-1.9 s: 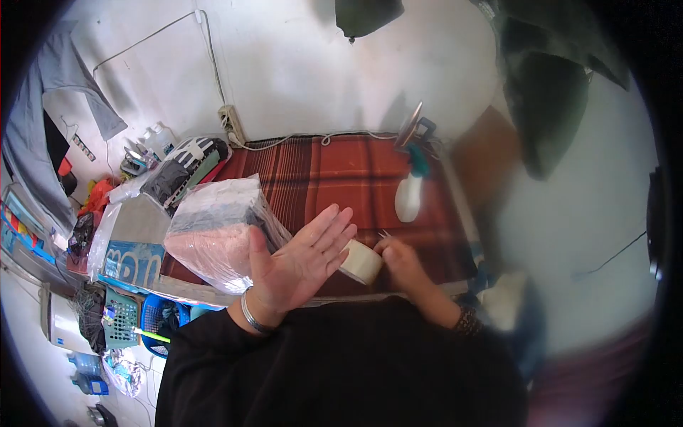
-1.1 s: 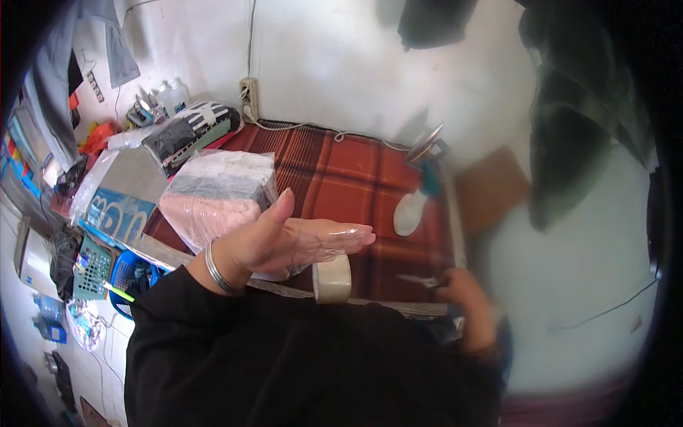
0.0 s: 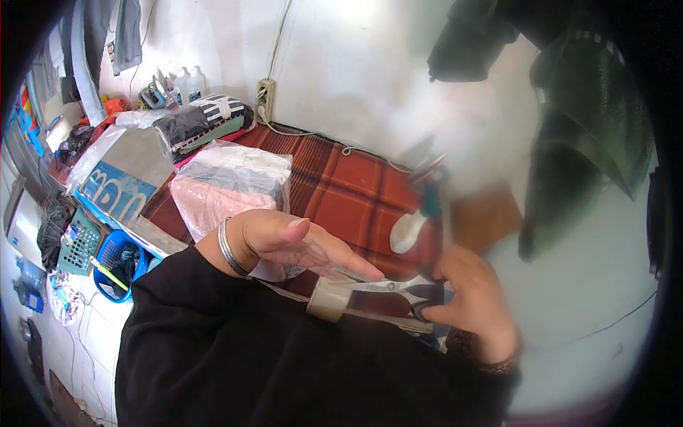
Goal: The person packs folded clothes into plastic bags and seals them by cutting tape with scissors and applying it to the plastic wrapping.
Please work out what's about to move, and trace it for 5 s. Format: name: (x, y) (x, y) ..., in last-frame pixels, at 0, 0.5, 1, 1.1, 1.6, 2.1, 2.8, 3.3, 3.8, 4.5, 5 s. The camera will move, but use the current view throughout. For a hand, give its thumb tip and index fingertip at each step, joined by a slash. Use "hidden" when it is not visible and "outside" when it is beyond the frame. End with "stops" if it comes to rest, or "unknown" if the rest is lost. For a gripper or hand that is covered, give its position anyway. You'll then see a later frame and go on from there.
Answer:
roll of clear packing tape: (329, 299) (319, 283) (333, 299) (331, 300) (336, 299) (330, 284) (329, 310) (321, 312) (336, 277) (361, 286) (367, 275)
black-handled scissors: (393, 286) (424, 290) (394, 289) (395, 290) (399, 290) (426, 288) (407, 300) (399, 304) (374, 279) (383, 277) (392, 274)
left hand: (298, 216)/(372, 276) (279, 191)/(373, 242) (260, 196)/(389, 263) (248, 202)/(387, 263) (254, 212)/(393, 268) (219, 187)/(379, 249) (191, 232)/(392, 286) (201, 237)/(393, 287) (258, 159)/(364, 189) (292, 191)/(375, 213) (305, 212)/(359, 203)
right hand: (429, 308)/(441, 278) (449, 317)/(463, 286) (424, 309)/(438, 277) (426, 310)/(440, 280) (425, 310)/(437, 284) (447, 315)/(462, 280) (422, 310)/(435, 282) (414, 317)/(425, 286) (383, 300)/(396, 284) (367, 258)/(360, 251) (402, 270)/(400, 269)

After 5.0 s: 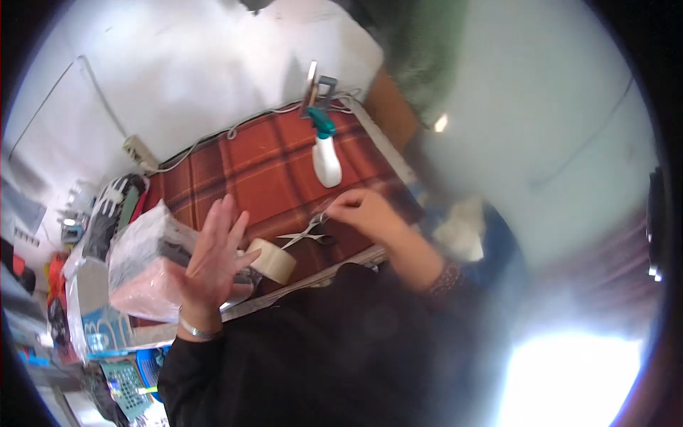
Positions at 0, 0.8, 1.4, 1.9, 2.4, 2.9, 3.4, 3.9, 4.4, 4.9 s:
roll of clear packing tape: (272, 262) (280, 264) (295, 281) (288, 279) (303, 276) (313, 278) (302, 278) (298, 271) (288, 267) (284, 255)
left hand: (161, 267)/(221, 200) (161, 249)/(228, 200) (192, 251)/(269, 214) (178, 259)/(245, 213) (188, 249)/(258, 207) (221, 249)/(290, 220) (262, 256)/(279, 218) (258, 235)/(262, 210) (228, 231)/(244, 202) (208, 229)/(234, 183)
right hand: (329, 212)/(329, 210) (435, 213)/(445, 209) (278, 248)/(271, 239) (408, 180)/(411, 181) (428, 202)/(436, 201) (316, 234)/(303, 208) (292, 241)/(295, 233) (373, 183)/(375, 183) (421, 194)/(429, 193) (410, 174)/(421, 168)

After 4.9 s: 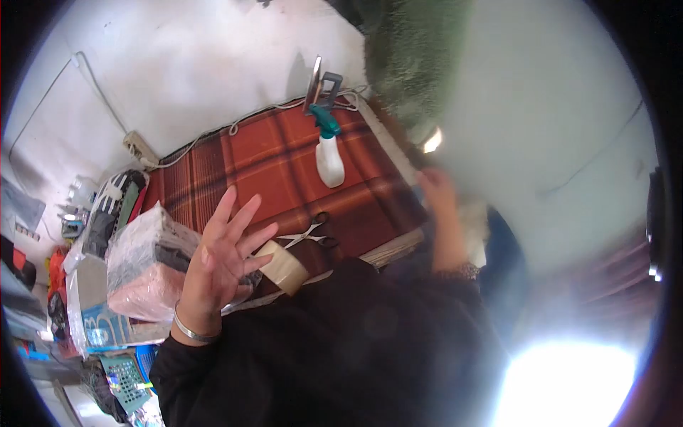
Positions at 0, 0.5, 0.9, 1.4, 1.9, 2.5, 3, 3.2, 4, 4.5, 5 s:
roll of clear packing tape: (283, 268) (280, 285) (284, 284) (286, 287) (283, 294) (254, 275) (265, 260) (264, 261) (263, 263) (270, 263) (225, 282)
left hand: (202, 244)/(231, 189) (179, 280)/(217, 179) (235, 264)/(234, 208) (255, 260)/(272, 236) (251, 264)/(272, 243) (207, 240)/(236, 229) (139, 248)/(210, 213) (127, 258)/(206, 214) (125, 267)/(205, 215) (132, 263)/(223, 208) (129, 248)/(207, 205)
right hand: (416, 177)/(427, 171) (288, 261)/(280, 253) (276, 256)/(270, 249) (271, 258)/(272, 252) (272, 263)/(271, 259) (278, 301)/(261, 273) (276, 269)/(283, 261) (279, 269)/(284, 262) (277, 271)/(284, 263) (278, 268)/(283, 261) (333, 240)/(333, 225)

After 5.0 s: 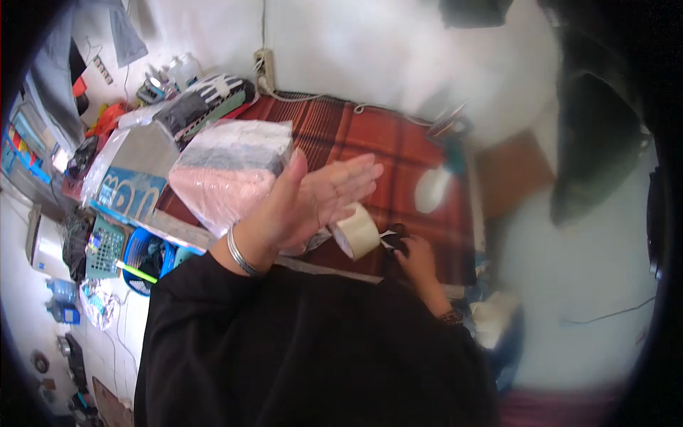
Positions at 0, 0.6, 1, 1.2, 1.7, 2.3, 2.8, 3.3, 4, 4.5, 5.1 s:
roll of clear packing tape: (354, 232) (350, 246) (334, 241) (339, 254) (330, 272) (314, 276) (327, 274) (324, 290) (326, 278) (330, 302) (326, 265)
black-handled scissors: (386, 236) (391, 244) (428, 234) (458, 232) (419, 241) (416, 247) (424, 248) (406, 245) (423, 251) (410, 255) (405, 262)
left hand: (289, 140)/(370, 160) (304, 148)/(375, 179) (271, 148)/(370, 191) (276, 147)/(374, 201) (274, 173)/(381, 233) (255, 183)/(378, 226) (227, 170)/(380, 202) (203, 180)/(378, 214) (200, 172)/(375, 193) (173, 224)/(397, 228) unknown
right hand: (396, 254)/(403, 241) (404, 259)/(407, 242) (444, 255)/(450, 239) (474, 266)/(489, 235) (452, 273)/(463, 234) (442, 277)/(455, 241) (453, 281)/(463, 243) (437, 277)/(446, 244) (451, 280)/(462, 239) (441, 281)/(448, 240) (425, 278)/(433, 247)

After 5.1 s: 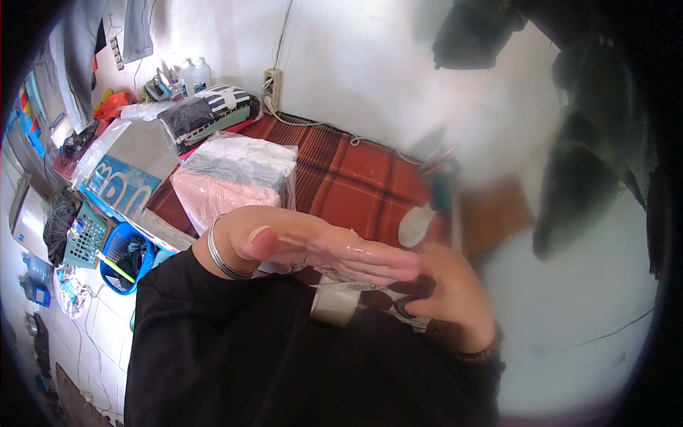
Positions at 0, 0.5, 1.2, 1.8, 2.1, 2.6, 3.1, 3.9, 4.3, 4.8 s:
roll of clear packing tape: (334, 278) (330, 258) (366, 275) (367, 220) (363, 227) stops
black-handled scissors: (386, 290) (390, 253) (376, 260) (364, 265) stops
right hand: (410, 302)/(419, 275) (397, 282)/(411, 266) (385, 283)/(366, 268) (356, 230)/(362, 226) (363, 232)/(353, 232) (427, 259)/(426, 259) (456, 286)/(461, 290) (387, 256)/(385, 252) (466, 261)/(467, 264) (459, 279)/(467, 281)

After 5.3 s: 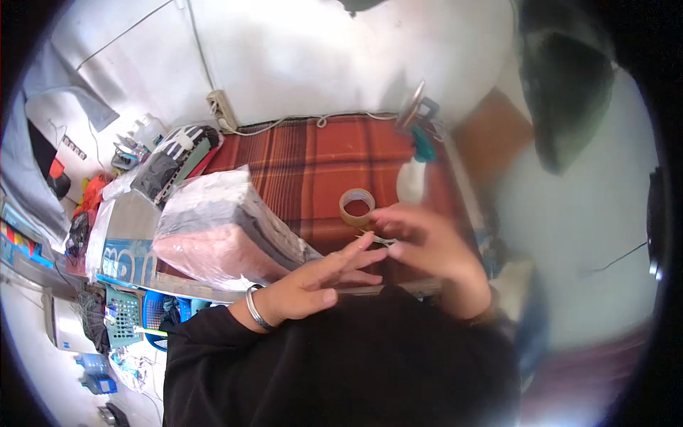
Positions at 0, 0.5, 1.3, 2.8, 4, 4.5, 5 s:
left hand: (333, 297)/(371, 235) (236, 322)/(196, 239) (177, 251)/(182, 215) (172, 259)/(176, 222) (188, 238)/(181, 209) (176, 238)/(171, 207) (159, 258)/(159, 227)
right hand: (388, 247)/(379, 216) (235, 277)/(223, 273) (185, 248)/(190, 243) (185, 195)/(194, 170) (485, 213)/(488, 220) (484, 194)/(486, 193) (176, 216)/(182, 210)

